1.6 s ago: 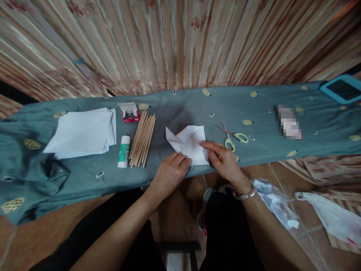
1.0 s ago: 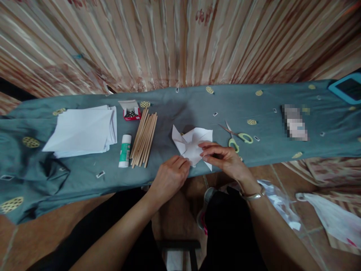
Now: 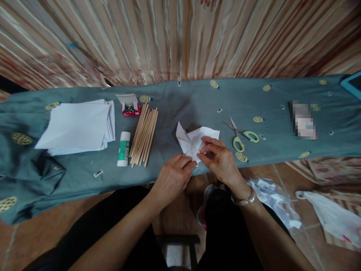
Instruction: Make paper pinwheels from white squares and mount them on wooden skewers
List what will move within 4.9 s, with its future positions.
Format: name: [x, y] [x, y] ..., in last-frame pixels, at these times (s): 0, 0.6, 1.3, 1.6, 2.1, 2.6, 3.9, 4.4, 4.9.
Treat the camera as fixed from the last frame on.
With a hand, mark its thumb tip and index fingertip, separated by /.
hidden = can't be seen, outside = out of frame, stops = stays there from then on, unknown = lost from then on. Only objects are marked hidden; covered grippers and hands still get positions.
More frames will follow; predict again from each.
white paper pinwheel: [193, 145] [194, 144] [193, 144] [193, 144] [193, 144] [194, 144] [195, 151] stops
left hand: [192, 170]/[196, 165] [192, 169]/[196, 165] [193, 170]/[196, 166] [192, 170]/[196, 166] [193, 170]/[196, 166] [192, 171]/[196, 167] [175, 156]/[182, 150] [191, 171]/[192, 158] [191, 174]/[193, 163]
right hand: [200, 154]/[199, 155] [199, 152]/[199, 154] [199, 153]/[199, 153] [200, 153]/[196, 152] [199, 155]/[192, 148] [197, 159]/[191, 149] [221, 149]/[220, 139] [224, 150]/[221, 140] [218, 155]/[216, 147]

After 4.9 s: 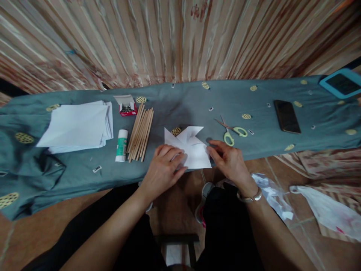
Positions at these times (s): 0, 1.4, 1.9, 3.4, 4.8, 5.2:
white paper pinwheel: [189, 147] [183, 144] [182, 144] [182, 143] [185, 142] [185, 143]
left hand: [185, 167]/[187, 157] [188, 166]/[189, 163] [188, 166]/[192, 161] [188, 166]/[192, 161] [183, 143]/[184, 145] [183, 143]/[184, 146]
right hand: [210, 148]/[208, 142] [192, 150]/[191, 151] [191, 149]/[191, 150] [190, 151]/[185, 149] [194, 150]/[184, 144] [193, 149]/[186, 140]

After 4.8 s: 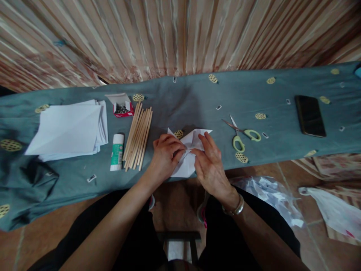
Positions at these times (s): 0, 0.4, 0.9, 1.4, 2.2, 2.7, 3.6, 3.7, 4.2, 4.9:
left hand: [185, 150]/[187, 152] [186, 150]/[187, 152] [184, 152]/[187, 153] [183, 151]/[185, 153] [185, 151]/[187, 154] [187, 150]/[189, 151] [188, 149]/[189, 152] [188, 149]/[189, 152] [188, 149]/[189, 152] [174, 145]/[173, 139]
right hand: [198, 158]/[187, 151] [198, 157]/[189, 146] [197, 159]/[194, 155] [196, 161]/[199, 161] [197, 157]/[199, 159] [197, 156]/[200, 159] [197, 156]/[197, 159] [198, 156]/[196, 158] [196, 157]/[189, 155] [202, 159]/[190, 153]

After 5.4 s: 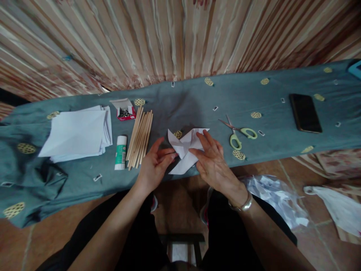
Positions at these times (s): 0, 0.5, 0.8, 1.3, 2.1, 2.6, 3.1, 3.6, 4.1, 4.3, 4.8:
white paper pinwheel: [187, 148] [188, 150] [190, 148] [190, 149] [187, 152] [186, 153] [183, 148] [193, 161] [195, 168] [195, 168] [192, 171]
left hand: [175, 154]/[165, 139] [183, 153]/[175, 138] [190, 154]/[186, 139] [188, 156]/[190, 146] [191, 155]/[185, 160] [189, 155]/[187, 151] [184, 150]/[182, 147] [195, 163]/[190, 156] [198, 172]/[194, 165] [198, 174]/[194, 165] [193, 173]/[189, 166]
right hand: [200, 159]/[190, 152] [198, 155]/[190, 152] [201, 155]/[190, 151] [201, 158]/[191, 153] [199, 162]/[188, 154] [198, 164]/[185, 155] [201, 165]/[186, 151] [199, 169]/[199, 144] [196, 175]/[198, 154] [196, 175]/[199, 155] [194, 181]/[195, 162]

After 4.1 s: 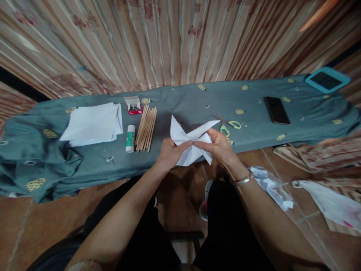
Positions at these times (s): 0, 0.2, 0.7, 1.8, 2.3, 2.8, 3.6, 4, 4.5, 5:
white paper pinwheel: [192, 142] [192, 142] [191, 143] [191, 140] [190, 137] [183, 143] [176, 144] [174, 140] [169, 136] [166, 131]
left hand: [195, 143]/[191, 141] [195, 145]/[192, 142] [191, 144]/[188, 143] [190, 143]/[187, 140] [189, 145]/[185, 139] [184, 149]/[182, 144] [175, 144]/[174, 141] [175, 141]/[173, 137] [169, 136]/[165, 133] [166, 131]/[164, 129]
right hand: [194, 143]/[195, 133] [193, 143]/[195, 134] [192, 146]/[193, 138] [191, 141]/[194, 135] [189, 139]/[191, 131] [182, 145]/[186, 137] [174, 146]/[180, 136] [180, 136]/[181, 133] [189, 124]/[189, 124] [174, 142]/[176, 137]

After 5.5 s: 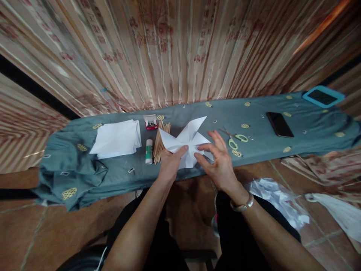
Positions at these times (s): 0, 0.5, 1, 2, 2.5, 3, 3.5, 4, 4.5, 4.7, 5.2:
white paper pinwheel: [188, 145] [190, 145] [191, 146] [192, 146] [192, 146] [193, 147] [195, 149] [196, 150] [194, 149] [191, 147] [196, 152]
left hand: [190, 146]/[186, 144] [190, 146]/[187, 144] [192, 148]/[188, 145] [194, 149]/[188, 145] [193, 148]/[188, 146] [196, 150]/[191, 148] [198, 151]/[193, 149] [198, 152]/[193, 149] [196, 150]/[190, 148] [192, 147]/[187, 145] [197, 153]/[191, 148]
right hand: [196, 154]/[197, 152] [198, 156]/[199, 153] [198, 156]/[200, 157] [199, 156]/[201, 158] [200, 156]/[202, 158] [200, 153]/[203, 157] [199, 152]/[204, 158] [199, 153]/[203, 158] [199, 154]/[202, 158] [203, 155]/[204, 156] [214, 147]/[211, 143]

